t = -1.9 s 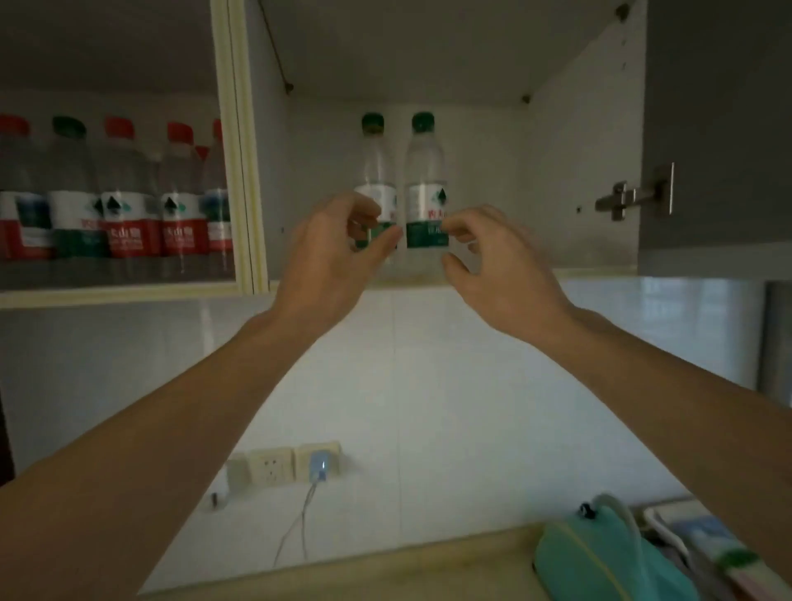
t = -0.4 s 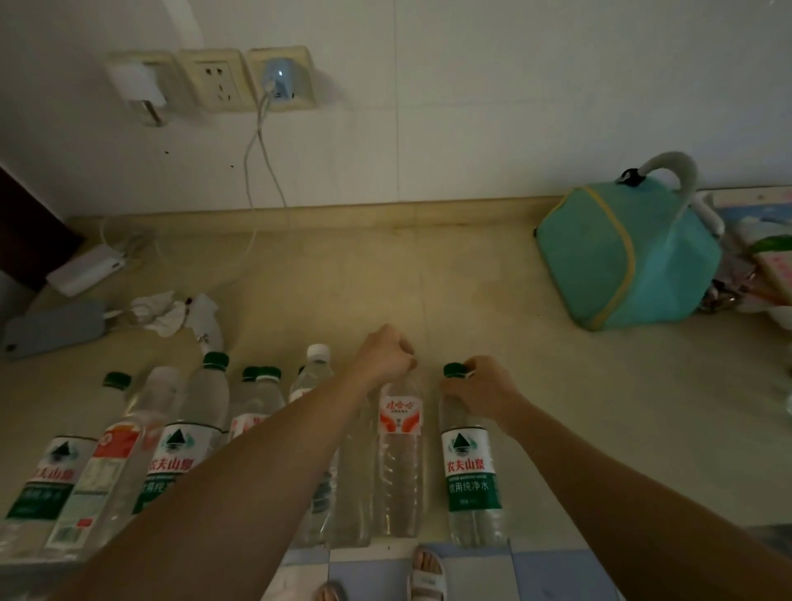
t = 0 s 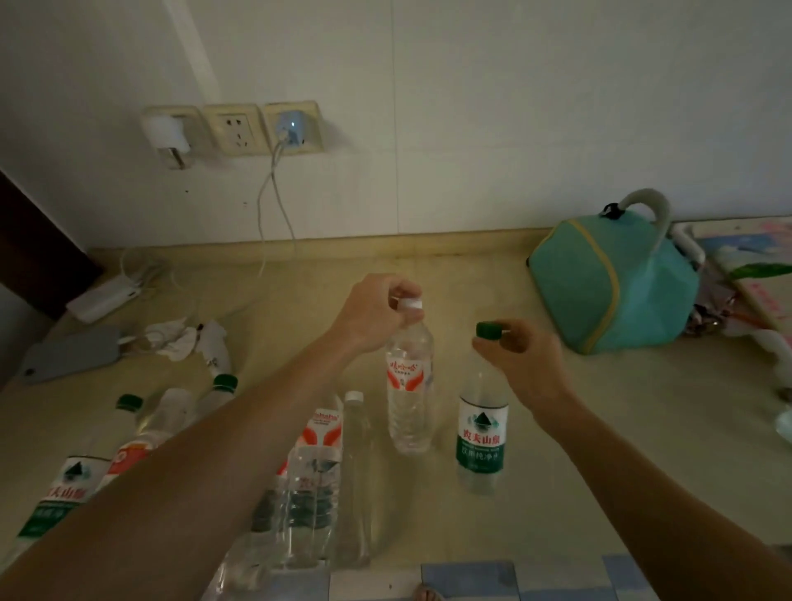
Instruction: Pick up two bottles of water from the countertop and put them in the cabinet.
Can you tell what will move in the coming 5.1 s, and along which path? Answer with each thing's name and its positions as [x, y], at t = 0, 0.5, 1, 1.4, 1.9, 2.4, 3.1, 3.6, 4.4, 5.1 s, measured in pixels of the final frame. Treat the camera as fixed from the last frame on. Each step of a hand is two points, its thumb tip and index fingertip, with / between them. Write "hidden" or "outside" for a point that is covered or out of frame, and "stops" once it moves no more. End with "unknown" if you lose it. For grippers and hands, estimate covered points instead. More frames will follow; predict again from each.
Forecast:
white-cap red-label water bottle: [408, 378] [412, 350] [413, 341] [407, 335] [324, 45] hidden hidden hidden hidden hidden
green-cap green-label water bottle: [483, 411] [467, 350] [471, 335] [473, 336] [496, 67] hidden hidden hidden hidden hidden
left hand: [421, 314]/[418, 293] [430, 318]/[427, 289] [435, 366]/[412, 308] [431, 357]/[403, 311] [364, 111]/outside unknown
right hand: [476, 340]/[487, 326] [462, 327]/[480, 306] [449, 359]/[476, 323] [451, 366]/[475, 331] [428, 158]/[506, 87] unknown

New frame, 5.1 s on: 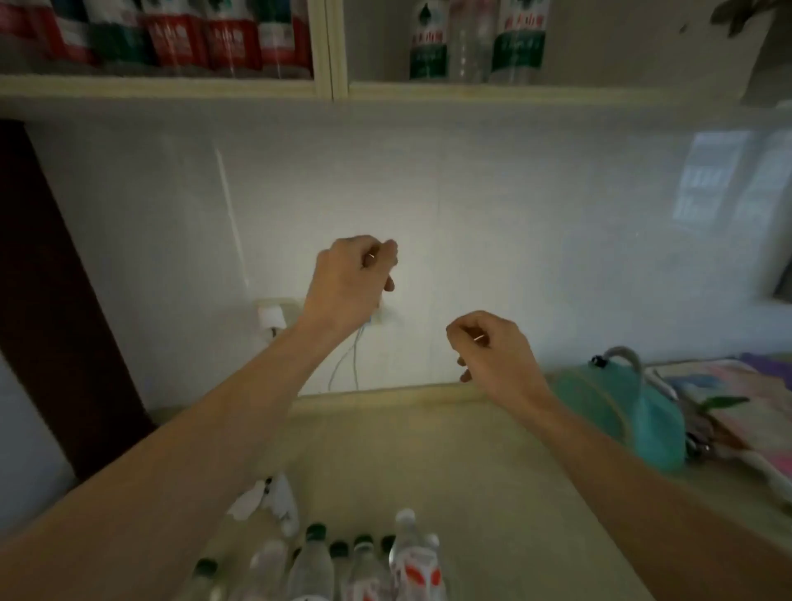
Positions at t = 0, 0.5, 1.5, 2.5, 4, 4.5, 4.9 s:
green-cap red-label water bottle: [365, 576] [365, 576] [369, 578] [384, 453] [377, 346] [440, 11] outside
white-cap red-label water bottle: [416, 564] [416, 564] [429, 561] [426, 458] [472, 362] [637, 20] outside
left hand: [388, 241]/[394, 268] [364, 492]/[354, 491] [373, 487]/[378, 483] [384, 427]/[385, 413] [396, 380]/[371, 341] [474, 100]/[425, 35] outside
right hand: [456, 330]/[448, 337] [411, 510]/[417, 503] [411, 470]/[412, 492] [415, 427]/[419, 421] [446, 399]/[462, 364] [539, 124]/[588, 65] outside

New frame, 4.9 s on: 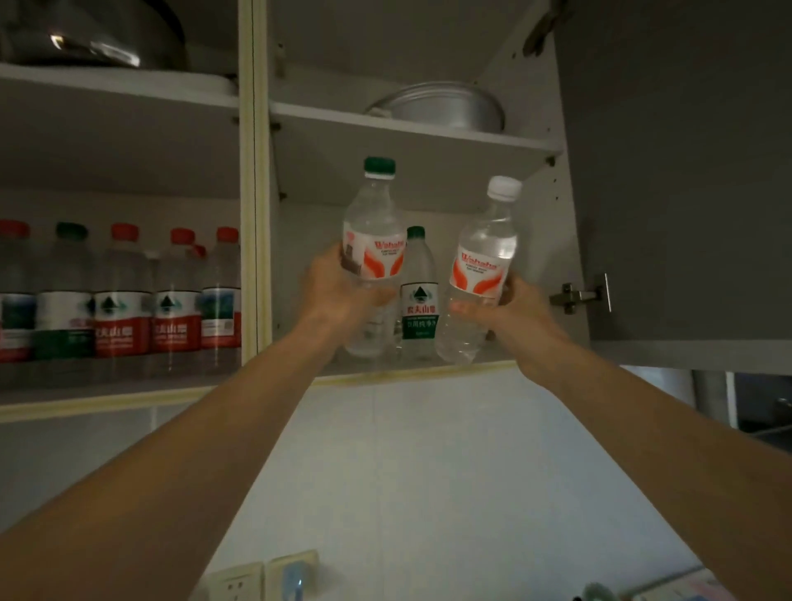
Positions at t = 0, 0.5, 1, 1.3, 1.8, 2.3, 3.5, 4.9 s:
green-cap red-label water bottle: [374, 258] [361, 296] [395, 295] [411, 298] [417, 298] [419, 290] stops
white-cap red-label water bottle: [480, 273] [459, 290] [462, 292] [469, 293] [467, 294] [468, 286] stops
left hand: [401, 285]/[377, 255] [385, 300]/[374, 292] [419, 300]/[408, 292] [434, 305]/[421, 294] [439, 312]/[423, 301] [391, 318]/[374, 309] outside outside
right hand: [447, 308]/[466, 275] [442, 309]/[453, 296] [446, 316]/[456, 298] [454, 317]/[462, 300] [455, 331]/[462, 310] [420, 357]/[417, 341] outside outside

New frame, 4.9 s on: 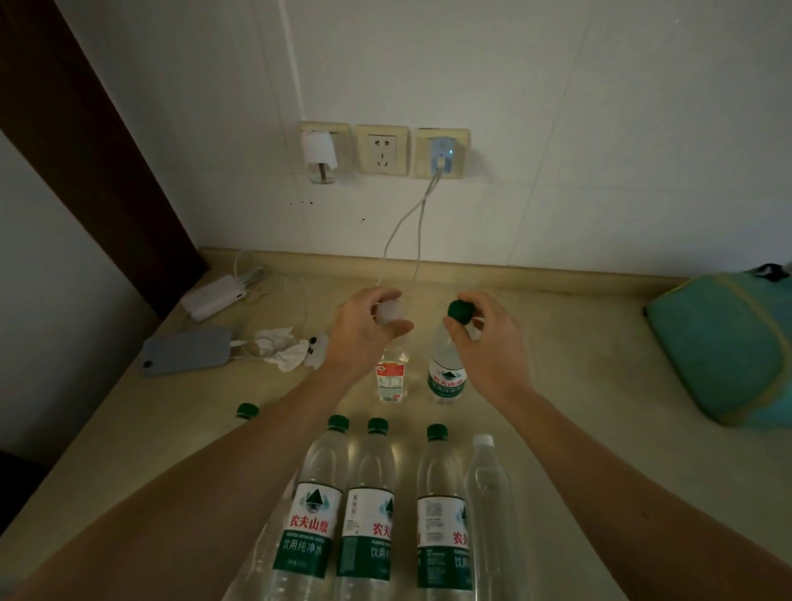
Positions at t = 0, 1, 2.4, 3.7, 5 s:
square clear bottle with orange-red label: [392, 357] [402, 314] hidden outside outside
green-cap green-label water bottle: [450, 354] [477, 321] hidden hidden hidden
left hand: [413, 323]/[399, 292] [420, 341]/[397, 293] unknown
right hand: [448, 318]/[457, 296] [444, 350]/[478, 314] unknown

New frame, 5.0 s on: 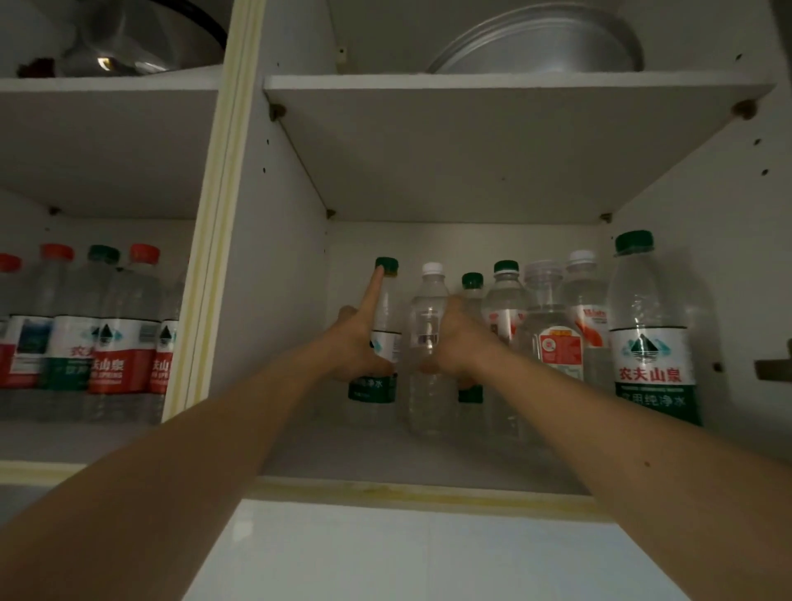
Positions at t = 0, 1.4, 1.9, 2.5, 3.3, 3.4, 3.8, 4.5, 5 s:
green-label bottle with yellow neck ring: [377, 344] [343, 352] [339, 351] [336, 324] stops
green-cap green-label water bottle: [471, 341] [471, 341] [471, 341] [471, 341] [468, 354] [463, 352] [422, 352] [415, 355] [414, 356]
white-cap red-label water bottle: [429, 347] [381, 347] [376, 347] [376, 375] stops
green-cap red-label water bottle: [507, 341] [507, 341] [507, 341] [507, 341] [508, 348] [505, 349] [473, 349] [461, 352] [453, 350]
left hand: [400, 372]/[376, 264] [337, 385]/[348, 287] [348, 378]/[342, 286] [427, 296]/[401, 271] [477, 280]/[475, 269] [467, 279]/[467, 269] [440, 277]/[439, 265] [426, 361]/[433, 271] [429, 360]/[431, 271]
right hand: [412, 366]/[442, 303] [371, 371]/[392, 342] [369, 374]/[383, 344] [493, 310]/[477, 277] [491, 275]/[501, 272] [490, 274]/[500, 270] [451, 276]/[466, 277] [463, 334]/[457, 291] [447, 334]/[450, 289]

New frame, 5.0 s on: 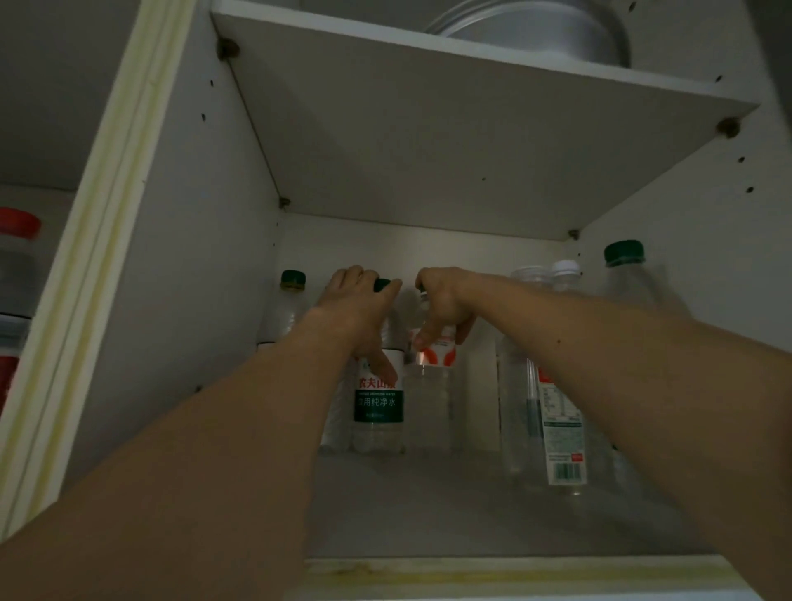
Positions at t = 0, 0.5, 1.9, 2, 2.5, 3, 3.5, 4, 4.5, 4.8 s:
green-cap green-label water bottle: [379, 372] [376, 371] [406, 345] stops
green-cap green-label water bottle: hidden hidden [533, 367] [533, 367] [533, 367] [533, 367] [526, 364] [507, 369] [489, 370] [484, 371]
green-cap red-label water bottle: [432, 366] [429, 364] [450, 373] stops
white-cap red-label water bottle: [567, 283] [567, 283] [567, 283] [567, 283] [567, 283] [567, 283] [571, 365] [555, 369] [535, 369] [527, 370]
square clear bottle with orange-red label: [544, 390] [544, 390] [480, 373] [440, 371] [339, 363] [339, 342] stops
green-cap green-label water bottle: [641, 310] [641, 310] [648, 369] [657, 372] [675, 373] [685, 362] stops
left hand: [394, 377]/[398, 276] [397, 373]/[395, 266] [513, 367]/[473, 313] [473, 368]/[449, 321] [370, 362]/[339, 309] [507, 310]/[478, 284] [531, 351]/[498, 281] [517, 358]/[485, 270] [506, 366]/[501, 294] [496, 405]/[494, 299]
right hand: [416, 348]/[418, 297] [412, 330]/[423, 288] [626, 387]/[677, 318] [636, 388]/[692, 315] [636, 377]/[744, 305] [575, 385]/[584, 328] [553, 402]/[594, 324] [544, 404]/[582, 325] [531, 406]/[553, 342] [522, 405]/[543, 346]

